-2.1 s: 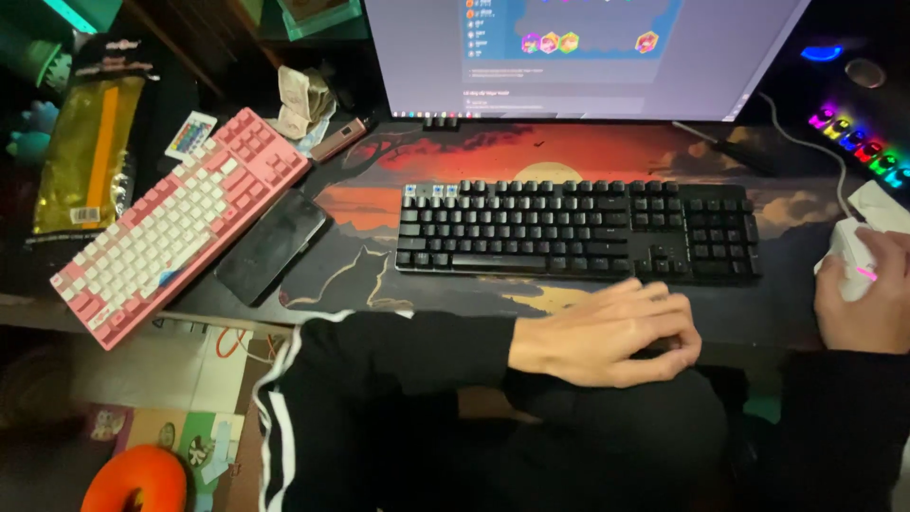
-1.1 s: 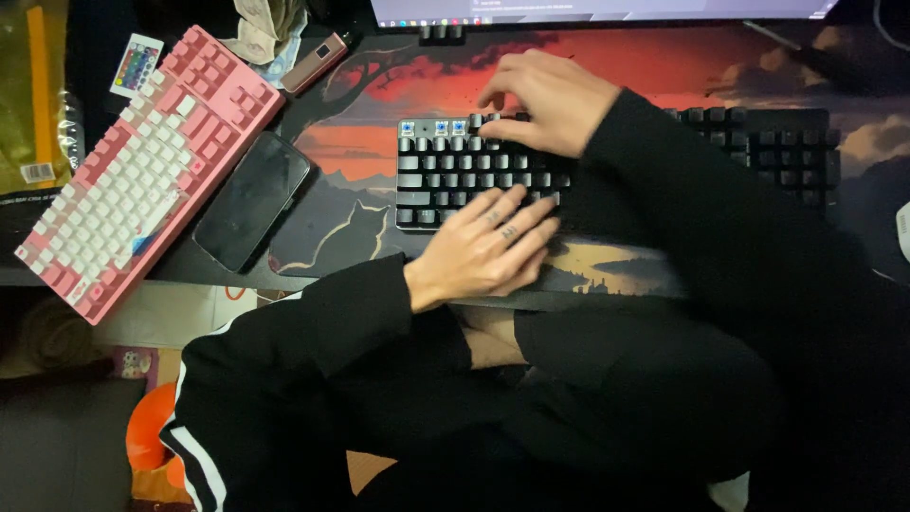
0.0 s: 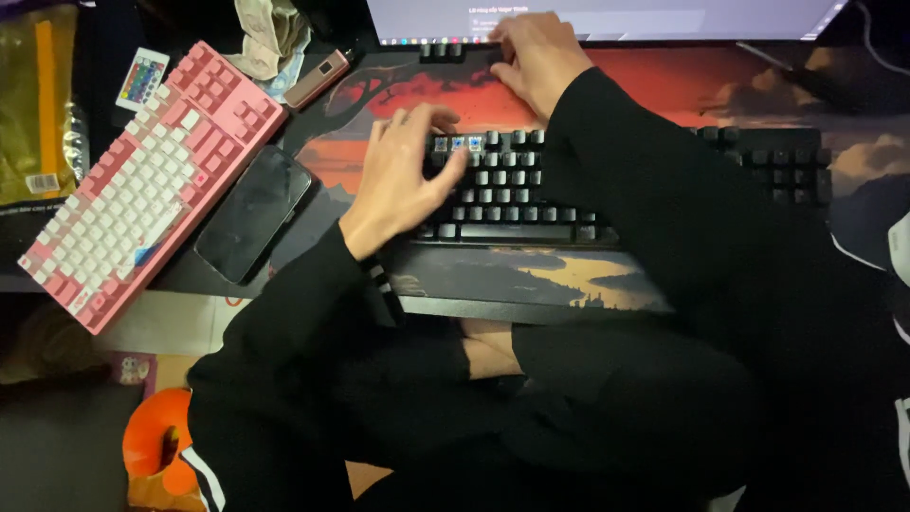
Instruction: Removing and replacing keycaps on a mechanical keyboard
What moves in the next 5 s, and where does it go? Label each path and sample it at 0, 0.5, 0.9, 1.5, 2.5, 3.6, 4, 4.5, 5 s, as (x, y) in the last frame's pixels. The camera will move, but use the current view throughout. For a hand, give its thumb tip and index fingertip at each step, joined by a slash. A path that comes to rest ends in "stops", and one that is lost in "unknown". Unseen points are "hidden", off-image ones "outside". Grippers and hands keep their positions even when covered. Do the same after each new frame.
black keycap: (492, 138) (492, 138) (492, 138) (492, 138) (492, 138) (492, 138) (488, 143) (488, 142) (489, 105)
left hand: (465, 147)/(455, 126) (436, 113)/(442, 124) (439, 119)/(446, 129) (440, 131)/(448, 130) (436, 146)/(455, 134) (430, 147)/(439, 136) (437, 142)/(443, 129) (439, 143)/(445, 132) (435, 137)/(441, 137)
right hand: (493, 64)/(495, 41) (475, 53)/(478, 41) (474, 53)/(476, 44) (495, 61)/(506, 54) (832, 89)/(849, 69) (493, 78)/(529, 40) (476, 164)/(485, 146) (482, 163)/(491, 138) (482, 108)/(481, 94)

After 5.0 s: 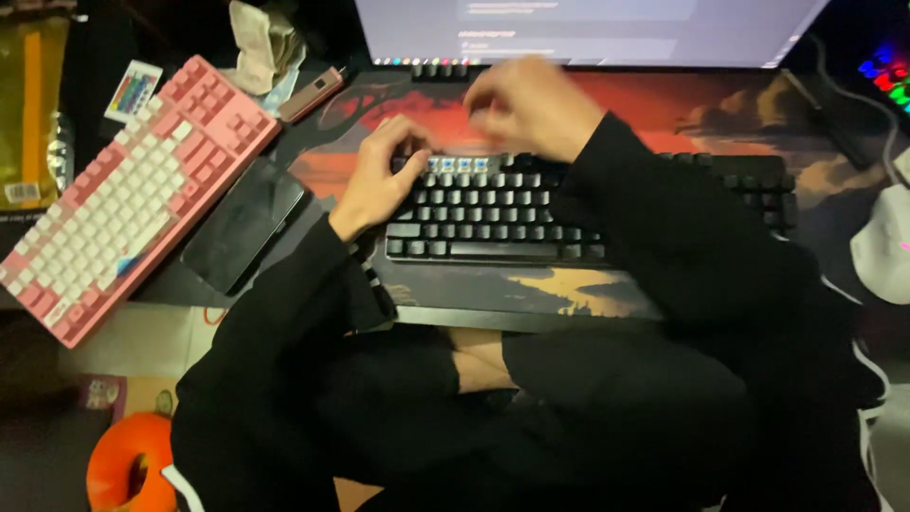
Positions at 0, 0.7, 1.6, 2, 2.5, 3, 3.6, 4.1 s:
black keycap: (477, 124) (479, 70) (472, 73) stops
black keycap: (508, 161) (508, 161) (508, 161) (508, 161) (506, 162) (505, 160) (498, 74) (491, 72)
right hand: (472, 125)/(470, 112) (478, 79)/(479, 62) (474, 79)/(476, 73) (488, 116)/(494, 115) (501, 185)/(506, 154) (504, 188)/(510, 159) (493, 85)/(500, 67) (489, 77)/(493, 63)

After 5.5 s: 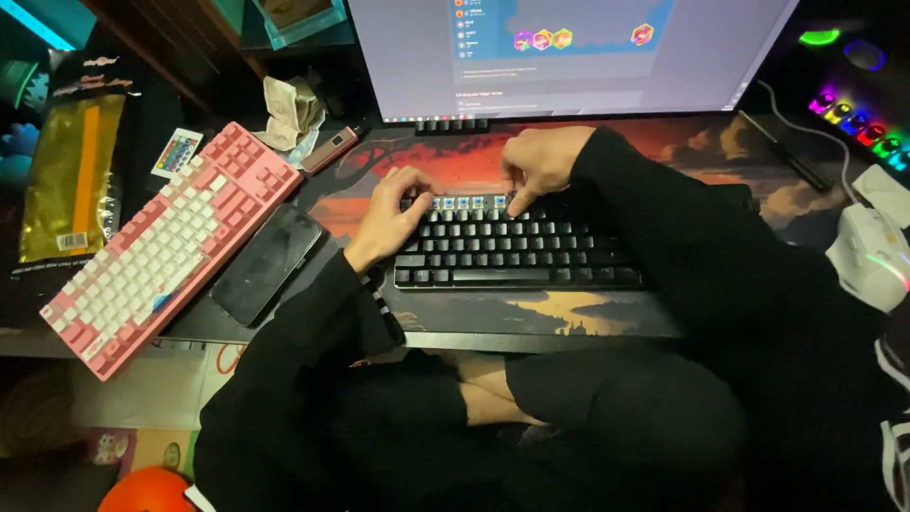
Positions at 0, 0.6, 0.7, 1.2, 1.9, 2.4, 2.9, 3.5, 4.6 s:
black keycap: (513, 201) (502, 121) (496, 121) stops
black keycap: (534, 195) (534, 195) (534, 195) (534, 195) (534, 195) (531, 197) (516, 130) (528, 131) (508, 122)
right hand: (515, 213)/(516, 191) (497, 131)/(501, 112) (492, 130)/(501, 115) (495, 126)/(497, 118) (527, 181)/(528, 174) (533, 210)/(539, 190) (525, 136)/(522, 125) (535, 135)/(530, 128) (512, 129)/(515, 118)

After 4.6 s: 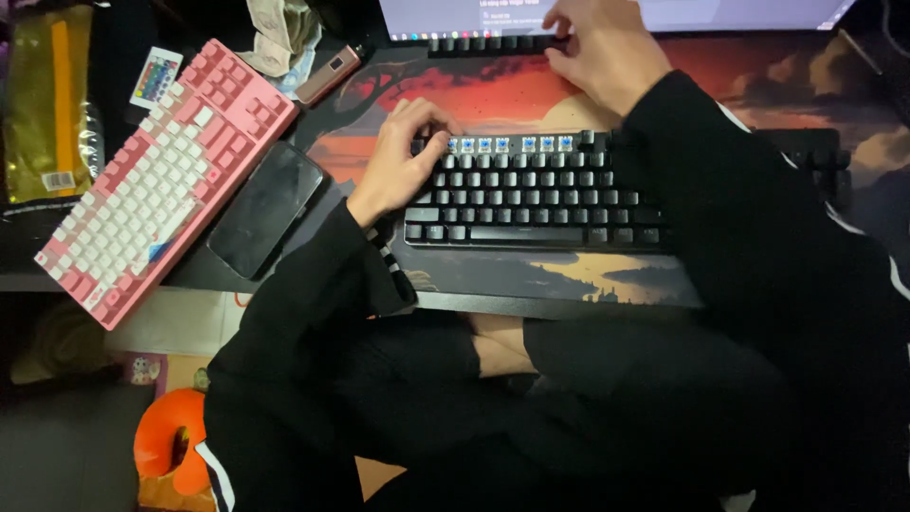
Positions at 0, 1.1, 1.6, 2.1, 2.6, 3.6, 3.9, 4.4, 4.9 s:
black keycap: (587, 138) (576, 44) (559, 42) stops
black keycap: (615, 138) (615, 138) (615, 138) (615, 138) (615, 138) (615, 138) (611, 136) (607, 135) (597, 99)
right hand: (547, 52)/(552, 36) (566, 58)/(571, 34) (559, 50)/(561, 38) (579, 41)/(584, 29) (577, 59)/(576, 44) (605, 136)/(612, 128) (604, 161)/(612, 135) (600, 161)/(611, 131) (601, 110)/(600, 93)

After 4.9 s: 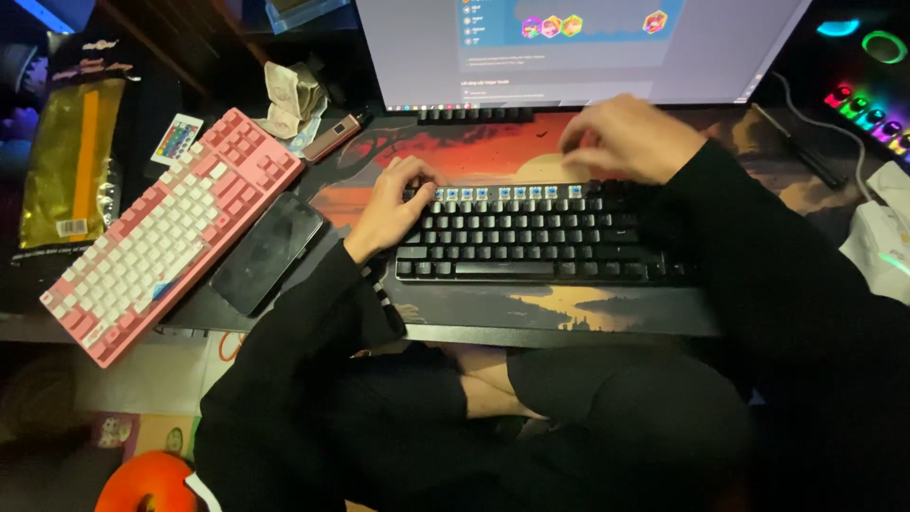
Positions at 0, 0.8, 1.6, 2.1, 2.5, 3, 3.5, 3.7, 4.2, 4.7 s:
black keycap: (564, 157) (548, 115) (540, 112) stops
black keycap: (594, 188) (594, 188) (594, 188) (591, 186) (589, 188) (591, 188) (581, 122) (572, 110) (565, 110) (564, 110)
right hand: (566, 166)/(566, 153) (556, 118)/(551, 108) (559, 128)/(562, 119) (596, 203)/(596, 189) (590, 203)/(594, 182) (588, 199)/(592, 183) (581, 131)/(582, 116) (571, 117)/(572, 106) stops

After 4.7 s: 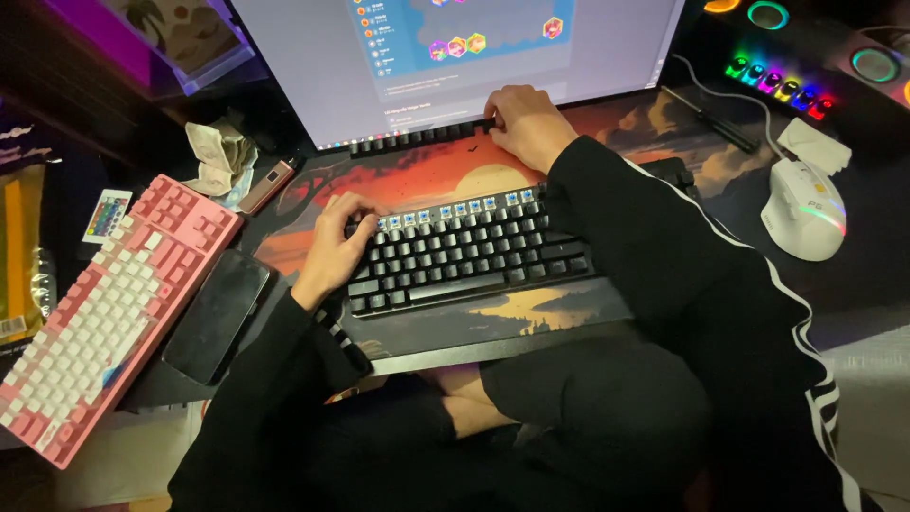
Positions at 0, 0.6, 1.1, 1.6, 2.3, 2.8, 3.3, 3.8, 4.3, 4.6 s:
black keycap: (542, 189) (542, 189) (542, 189) (542, 189) (542, 189) (535, 195) (538, 192) (520, 163) (503, 136) (492, 124)
right hand: (496, 128)/(491, 120) (497, 131)/(488, 121) (484, 127)/(481, 119) (480, 127)/(479, 120) (498, 138)/(506, 127) (525, 212)/(531, 192) (540, 212)/(545, 188) (512, 157)/(515, 153) (506, 141)/(504, 131) (499, 126)/(492, 119)

